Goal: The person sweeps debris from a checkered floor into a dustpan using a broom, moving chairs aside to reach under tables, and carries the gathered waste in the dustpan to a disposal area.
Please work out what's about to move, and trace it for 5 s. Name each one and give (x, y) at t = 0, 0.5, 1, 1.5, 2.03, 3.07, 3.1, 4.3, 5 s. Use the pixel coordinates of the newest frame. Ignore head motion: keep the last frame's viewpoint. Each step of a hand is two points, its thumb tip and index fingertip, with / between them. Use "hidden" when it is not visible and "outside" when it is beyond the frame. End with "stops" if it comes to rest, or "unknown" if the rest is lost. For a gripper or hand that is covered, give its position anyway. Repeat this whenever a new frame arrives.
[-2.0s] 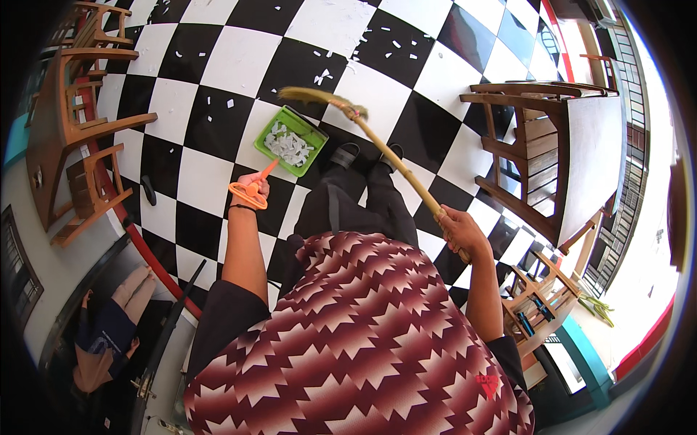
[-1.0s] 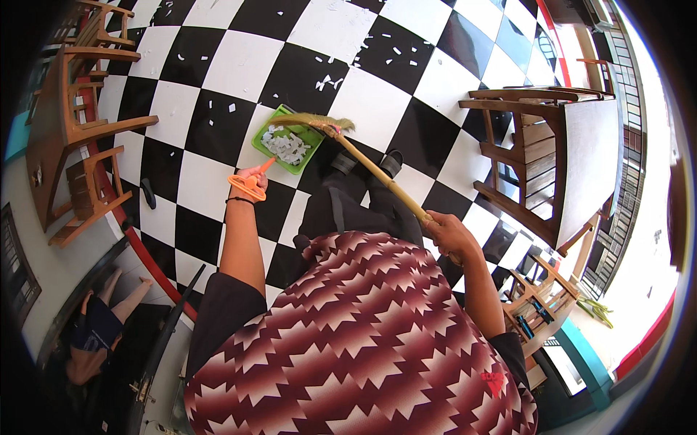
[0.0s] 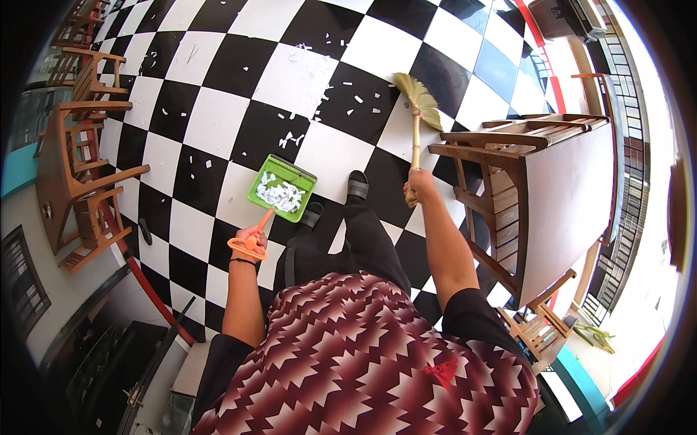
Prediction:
straw broom with bamboo handle: (416, 128) (346, 154) (396, 115) (312, 200) (283, 224) (268, 244) (265, 238) (236, 224) (261, 269)
green dustpan with orange handle: (279, 195) (286, 187) (273, 208) (260, 225) (255, 235) (247, 246) (247, 246) (250, 256) (253, 260)
pile of white paper scraps: (280, 194) (287, 186) (273, 207) (260, 226) (254, 233) (247, 245) (247, 245) (249, 254) (255, 261)
left hand: (255, 224)/(259, 231) (257, 227)/(261, 233) (253, 245)/(258, 252) (252, 242)/(259, 236) (248, 251)/(254, 244) (242, 267)/(244, 271) (242, 268)/(244, 272) (249, 278)/(253, 281) (253, 283)/(257, 286)
right hand: (411, 170)/(408, 177) (400, 208)/(394, 216) (415, 168)/(413, 177) (359, 242)/(364, 250) (365, 269)/(368, 268) (331, 275)/(339, 265) (331, 270)/(339, 260) (295, 240)/(305, 238) (315, 273)/(324, 274)

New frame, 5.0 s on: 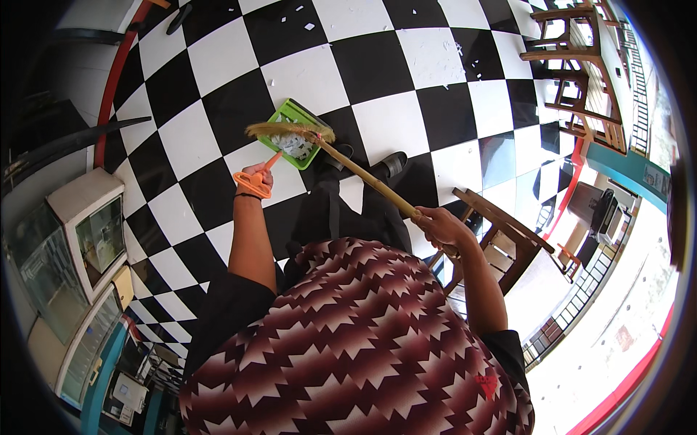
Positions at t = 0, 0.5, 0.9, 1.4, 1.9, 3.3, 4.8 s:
straw broom with bamboo handle: (340, 158) (290, 75) (335, 126) (457, 85) (525, 103) (489, 68) (482, 3)
green dustpan with orange handle: (292, 140) (281, 158) (273, 198) (286, 199) (342, 140) (410, 48) (424, 54)
pile of white paper scraps: (292, 142) (280, 156) (273, 197) (288, 197) (344, 139) (410, 47) (424, 52)
left hand: (263, 162)/(264, 168) (261, 206)/(267, 212) (257, 247)/(264, 247) (258, 245)/(263, 243) (298, 188)/(299, 192) (380, 44)/(379, 46) (398, 73)/(401, 80)
right hand: (418, 214)/(417, 222) (343, 128)/(351, 129) (402, 153)/(402, 149) (501, 115)/(502, 118) (543, 179)/(538, 179) (499, 129)/(493, 135) (503, 54)/(504, 58)

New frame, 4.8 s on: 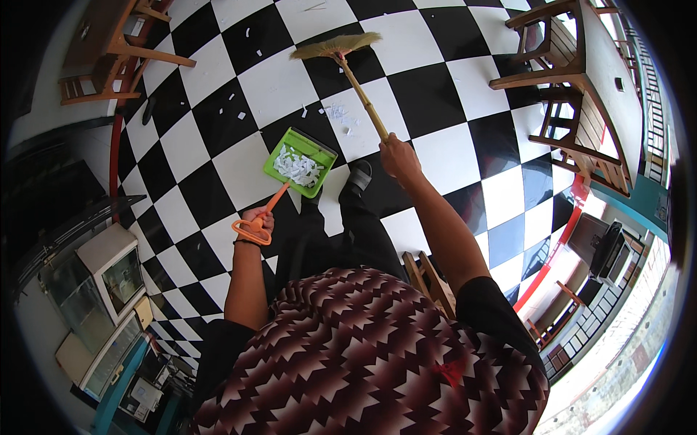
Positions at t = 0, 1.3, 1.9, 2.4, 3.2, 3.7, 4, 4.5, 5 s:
straw broom with bamboo handle: (352, 78) (382, 151) (318, 180) (290, 186) (300, 186) (277, 195) (308, 176) (281, 225) (305, 188)
green dustpan with orange handle: (297, 169) (280, 182) (277, 183) (270, 186) (260, 194) (257, 198) (252, 206) (251, 215) (252, 215)
pile of white paper scraps: (297, 166) (277, 180) (274, 179) (268, 185) (258, 193) (255, 197) (250, 205) (249, 212) (251, 215)
left hand: (265, 205)/(267, 212) (262, 192)/(268, 190) (258, 200)/(265, 193) (254, 200)/(261, 196) (246, 212)/(253, 207) (241, 216)/(244, 217) (242, 224)/(248, 220) (238, 227)/(240, 233) (241, 233)/(242, 238)
right hand: (383, 147)/(392, 147) (385, 196)/(386, 206) (364, 254)/(362, 258) (326, 235)/(327, 241) (334, 239)/(338, 244) (339, 264)/(341, 264) (344, 245)/(350, 247) (345, 281)/(346, 283) (344, 249)/(353, 250)

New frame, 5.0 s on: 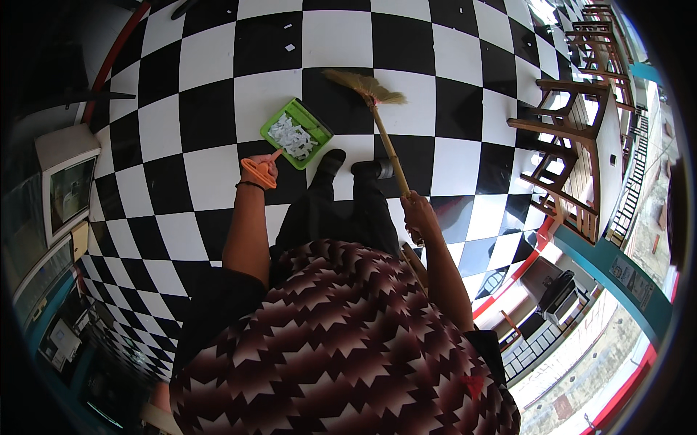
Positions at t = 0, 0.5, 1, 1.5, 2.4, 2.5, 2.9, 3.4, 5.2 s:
straw broom with bamboo handle: (381, 126) (350, 155) (317, 149) (198, 289) (156, 356) (151, 355) (131, 355) (119, 357) (111, 374)
green dustpan with orange handle: (293, 137) (282, 157) (238, 264) (222, 346) (191, 381) (185, 378) (161, 383) (142, 386) (123, 388)
pile of white paper scraps: (292, 136) (280, 157) (237, 264) (222, 346) (191, 381) (185, 378) (161, 383) (142, 386) (123, 388)
left hand: (269, 153)/(269, 160) (268, 174)/(276, 171) (251, 296)/(258, 299) (238, 348)/(233, 343) (195, 379)/(194, 378) (190, 378)/(189, 376) (163, 382)/(163, 380) (147, 386)/(147, 385) (123, 386)/(123, 386)
right hand: (404, 198)/(406, 204) (440, 223)/(439, 229) (393, 197)/(397, 187) (237, 283)/(236, 277) (154, 342)/(153, 338) (148, 343)/(147, 339) (131, 349)/(130, 347) (120, 354)/(120, 353) (109, 371)/(108, 370)

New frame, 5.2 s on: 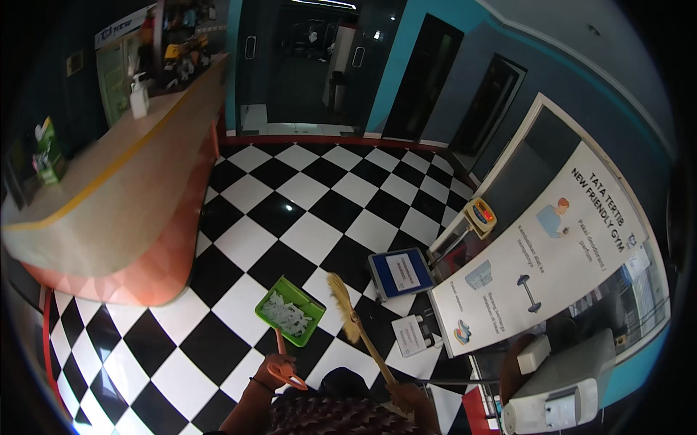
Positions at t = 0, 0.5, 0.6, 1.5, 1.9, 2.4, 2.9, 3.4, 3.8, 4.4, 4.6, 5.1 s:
straw broom with bamboo handle: (364, 336) (383, 228) (384, 205) (442, 185) (471, 175) (494, 204) (516, 226) (537, 241) (544, 250) (550, 263) stops
green dustpan with orange handle: (288, 315) (337, 194) (344, 182) (419, 147) (458, 153) (505, 172) (545, 199) (563, 234) (564, 248) (561, 256) stops
pile of white paper scraps: (286, 315) (326, 215) (332, 205) (408, 163) (448, 172) (496, 195) (535, 226) (555, 253) (556, 265) (545, 267) stops
left hand: (295, 372)/(296, 364) (328, 223)/(326, 225) (336, 207)/(332, 208) (402, 145)/(400, 146) (441, 149)/(440, 149) (488, 161)/(489, 162) (531, 191)/(531, 191) (546, 229)/(547, 232) (544, 245)/(548, 245) (538, 251)/(543, 254) stops
right hand: (388, 388)/(393, 397) (394, 257)/(397, 266) (398, 238)/(399, 246) (430, 191)/(430, 195) (460, 179)/(457, 181) (477, 193)/(473, 193) (504, 216)/(501, 217) (528, 225)/(524, 228) (538, 233)/(535, 235) (549, 251)/(547, 250) stops

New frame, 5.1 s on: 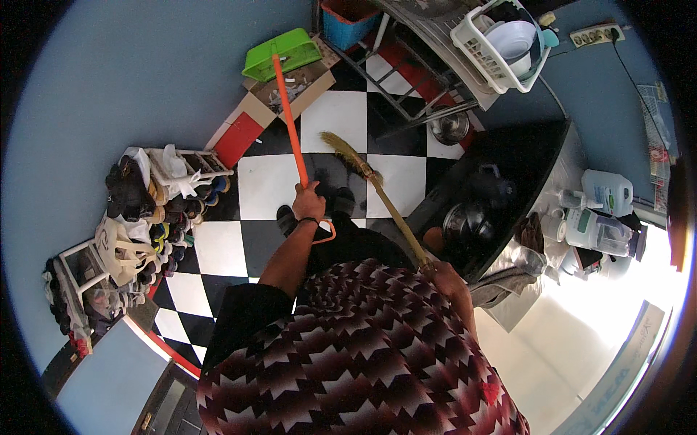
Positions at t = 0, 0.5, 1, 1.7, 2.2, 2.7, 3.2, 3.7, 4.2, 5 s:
straw broom with bamboo handle: (384, 198) (375, 195) (351, 227) (304, 312) (300, 347) (287, 392) (314, 416) (379, 416) (450, 395) (536, 345)
green dustpan with orange handle: (280, 58) (268, 70) (265, 56) (284, 94) (308, 234) (302, 350) (347, 408) (406, 417) (468, 393) (531, 328)
left hand: (318, 197)/(316, 183) (304, 202)/(301, 186) (286, 182)/(287, 173) (250, 183)/(250, 183) (276, 275)/(284, 268) (299, 340)/(305, 335) (337, 404)/(342, 400) (385, 416)/(390, 414) (448, 399)/(450, 396) (521, 336)/(520, 335)
right hand: (425, 273)/(428, 275) (419, 268)/(421, 272) (357, 314)/(357, 317) (277, 363)/(276, 364) (249, 378)/(246, 375) (242, 389)/(236, 389) (276, 416)/(271, 416) (343, 426)/(341, 427) (424, 411)/(420, 412) (518, 362)/(516, 364)

